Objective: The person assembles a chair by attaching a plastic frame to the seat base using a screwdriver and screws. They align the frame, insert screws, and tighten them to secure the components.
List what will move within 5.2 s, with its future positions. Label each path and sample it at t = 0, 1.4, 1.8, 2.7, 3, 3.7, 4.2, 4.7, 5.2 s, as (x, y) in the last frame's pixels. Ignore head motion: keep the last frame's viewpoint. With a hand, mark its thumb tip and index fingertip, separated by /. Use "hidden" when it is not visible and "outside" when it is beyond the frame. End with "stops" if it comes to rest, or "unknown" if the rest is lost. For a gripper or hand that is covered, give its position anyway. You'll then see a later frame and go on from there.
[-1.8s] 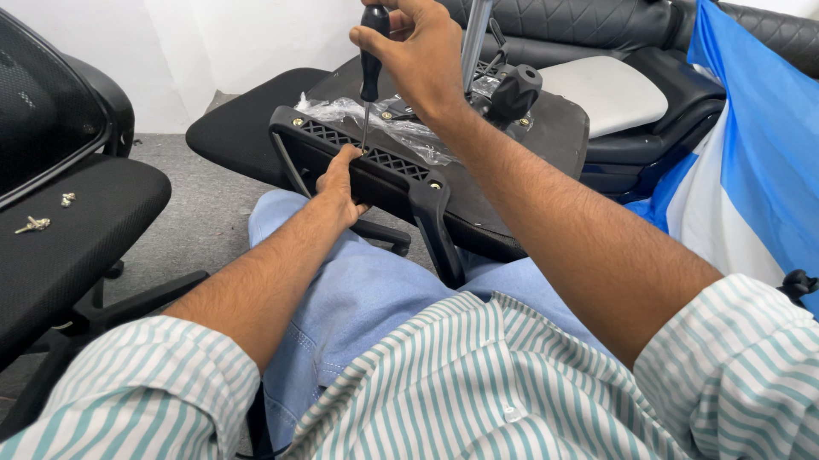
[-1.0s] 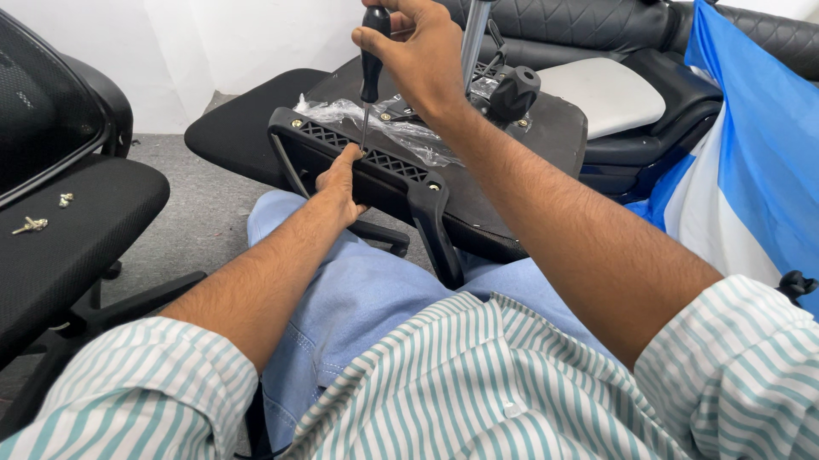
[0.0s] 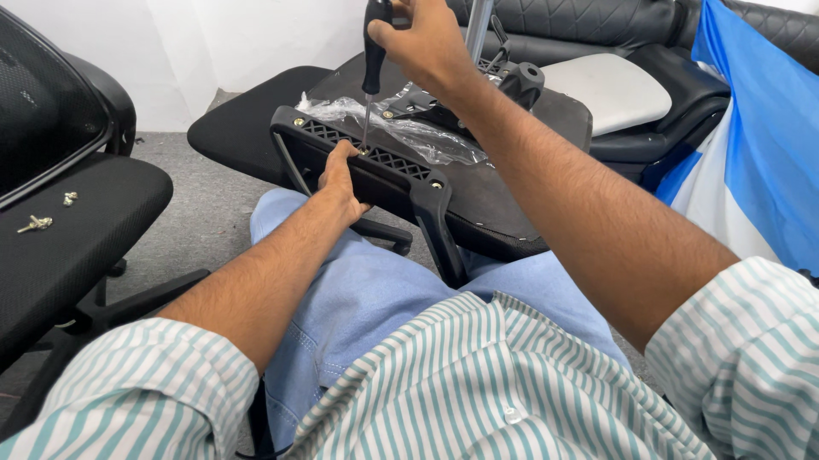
black office chair seat with armrests and gas lift: (461, 147) (469, 146) (469, 148) (467, 149) (468, 149) (479, 144) (485, 137) stops
right hand: (375, 27)/(377, 3) (354, 22)/(376, 2) (372, 21)/(378, 3) (366, 30)/(375, 11) (372, 21)/outside (378, 31)/outside (361, 26)/(369, 9) (370, 34)/(386, 24) (365, 35)/(375, 19)

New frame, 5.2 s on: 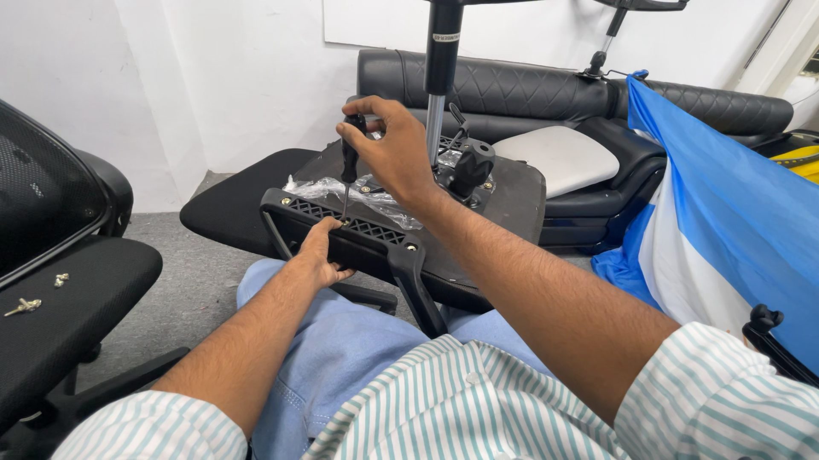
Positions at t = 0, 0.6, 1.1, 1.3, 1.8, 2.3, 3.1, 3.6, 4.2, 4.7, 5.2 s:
black office chair seat with armrests and gas lift: (454, 202) (451, 206) (452, 207) (451, 207) (452, 207) (452, 207) (451, 206) (450, 205) (451, 209) (453, 209) (439, 208)
right hand: (342, 131)/(349, 118) (338, 137)/(343, 118) (346, 131)/(354, 116) (347, 131)/(354, 115) (344, 128)/(353, 114) (355, 130)/(352, 111) (359, 130)/(353, 110) (351, 135)/(351, 110) (354, 139)/(350, 116) stops

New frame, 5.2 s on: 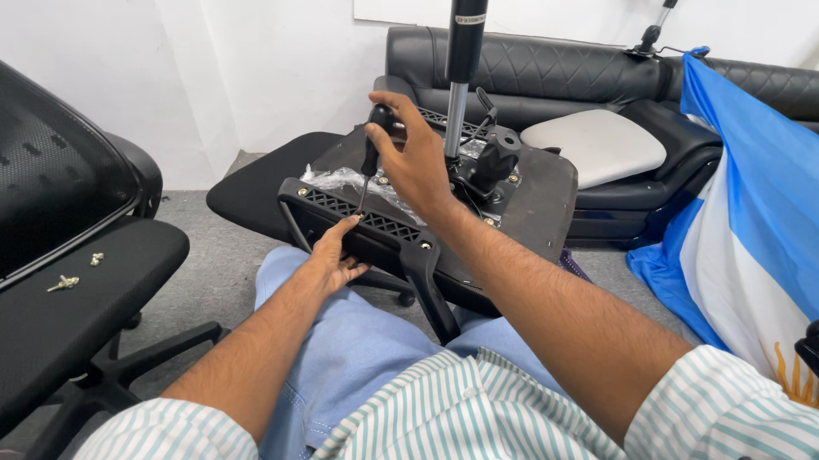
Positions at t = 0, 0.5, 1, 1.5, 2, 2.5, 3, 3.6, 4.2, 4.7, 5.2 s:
black-handled screwdriver: (370, 161) (461, 186) (480, 229) (465, 200) (461, 204) (462, 216) (462, 220) (471, 217) (480, 214) (482, 209) (471, 194)
black office chair seat with armrests and gas lift: (458, 198) (438, 197) (435, 201) (432, 196) (428, 195) (430, 195) (434, 196) (439, 198) (436, 196) (428, 192) (408, 183)
left hand: (356, 218)/(358, 230) (351, 218)/(353, 234) (355, 215)/(367, 236) (361, 215)/(376, 235) (360, 219)/(373, 237) (352, 214)/(349, 234) (313, 180)/(301, 192) (326, 191)/(309, 198) (310, 185)/(294, 193) (298, 196)/(283, 206) (304, 221)/(286, 242)
right hand: (370, 127)/(371, 99) (459, 110)/(454, 97) (452, 183)/(459, 159) (430, 150)/(445, 137) (435, 132)/(441, 140) (437, 149)/(447, 153) (439, 147)/(449, 155) (445, 144)/(456, 152) (448, 140)/(458, 147) (441, 134)/(449, 143) (424, 126)/(431, 135)

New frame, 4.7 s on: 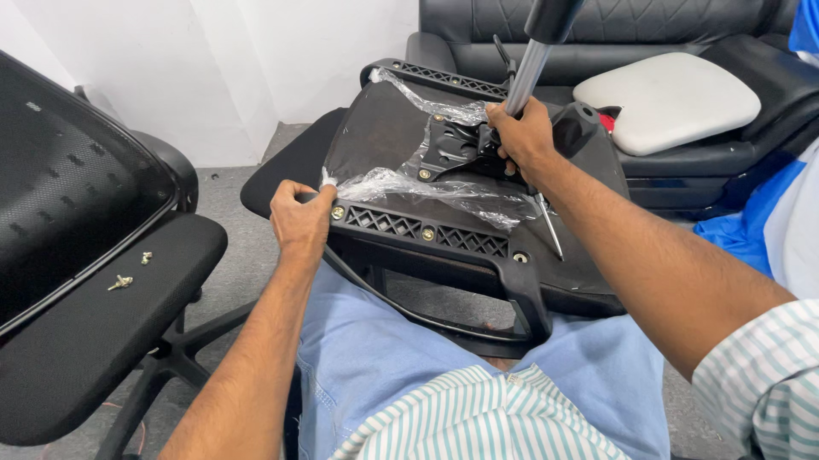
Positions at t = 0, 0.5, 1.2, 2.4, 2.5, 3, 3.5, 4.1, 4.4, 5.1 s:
black-handled screwdriver: (537, 195) (524, 178) (498, 163) (492, 170) (489, 171) (481, 167) (452, 167) (431, 170) (410, 171) (394, 185)
black office chair seat with armrests and gas lift: (473, 179) (450, 171) (416, 182) (416, 187) (414, 186) (404, 190) (378, 204) (350, 217) (330, 223) (323, 242)
left hand: (331, 190)/(316, 201) (337, 223)/(319, 245) (355, 257)/(346, 269) (307, 147)/(301, 168) (304, 148)/(301, 169) (298, 174)/(294, 200) (280, 208)/(287, 243) (255, 236)/(283, 269) (241, 253)/(271, 287) (248, 280)/(262, 326)
right hand: (490, 108)/(499, 117) (469, 100)/(477, 109) (433, 101)/(443, 111) (429, 109)/(440, 114) (428, 110)/(440, 114) (414, 111)/(426, 119) (382, 114)/(394, 120) (353, 127)/(366, 129) (327, 134)/(337, 137) (323, 164)/(334, 161)

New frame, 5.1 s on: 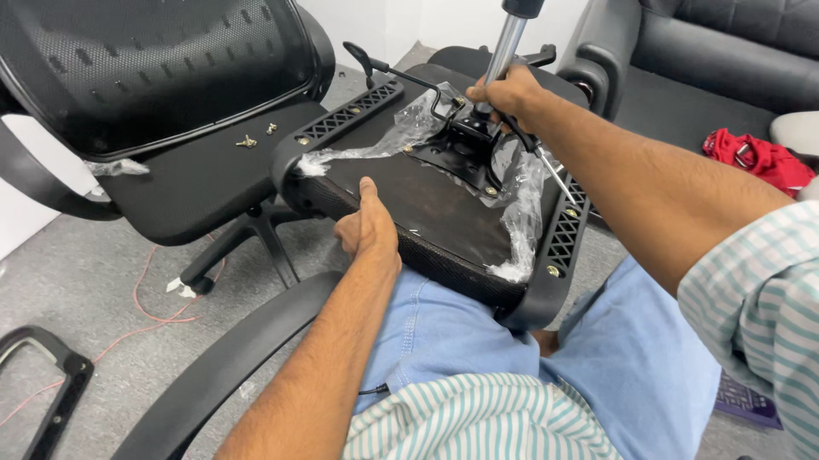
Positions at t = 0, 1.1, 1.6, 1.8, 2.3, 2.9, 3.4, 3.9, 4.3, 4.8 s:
black-handled screwdriver: (532, 146) hidden (606, 355) (603, 346) (621, 342) (651, 336) (645, 339) (638, 341) (632, 344) (688, 236)
black office chair seat with armrests and gas lift: (442, 172) (444, 174) (459, 181) (462, 183) (471, 190) (476, 189) (476, 186) (455, 188) (447, 189) (445, 196)
left hand: (368, 178)/(358, 225) (367, 190)/(355, 232) (370, 198)/(371, 239) (379, 203)/(380, 246) (403, 216)/(378, 244) (388, 220)/(363, 232) (476, 216)/(462, 206) (488, 220)/(477, 213) (536, 221)/(526, 218) (552, 257)/(541, 234)
right hand: (473, 96)/(484, 97) (540, 204)/(567, 210) (569, 241)/(561, 278) (576, 235)/(569, 268) (591, 236)/(586, 268) (581, 244)/(613, 246) (564, 259)/(604, 255) (534, 274)/(591, 265) (546, 276)/(566, 296) (743, 174)/(737, 202)

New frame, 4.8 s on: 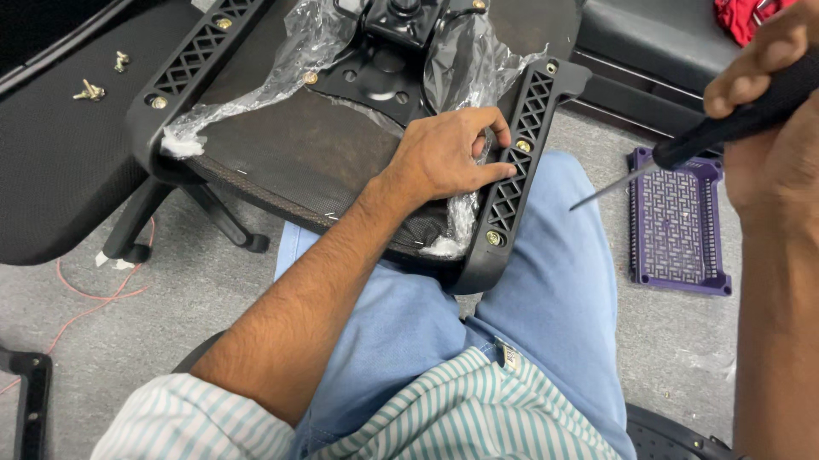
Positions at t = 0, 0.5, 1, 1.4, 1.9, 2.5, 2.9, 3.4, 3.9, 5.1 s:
black-handled screwdriver: (697, 141) (659, 137) (648, 148) (646, 177) (623, 190) (612, 197) (613, 188) (600, 172) (590, 165) (592, 171)
black office chair seat with armrests and gas lift: (365, 102) (364, 101) (365, 104) (363, 107) (366, 107) (364, 106) (363, 105) (368, 101) (371, 84) (372, 81)
left hand: (513, 176)/(500, 144) (517, 180)/(499, 149) (514, 178)/(499, 149) (513, 179)/(499, 150) (518, 180)/(501, 150) (514, 177)/(500, 147) (510, 183)/(500, 149) (490, 231)/(500, 203) (486, 236)/(496, 212) (485, 225)/(489, 207)
right hand: (805, 36)/(782, 84) (765, 68)/(755, 90) (742, 102)/(743, 104) (730, 146)/(737, 133) (702, 179)/(728, 130) (672, 189)/(708, 152) (675, 175)/(716, 138) (639, 155)/(694, 117) (606, 154)/(704, 84) (618, 175)/(689, 93)

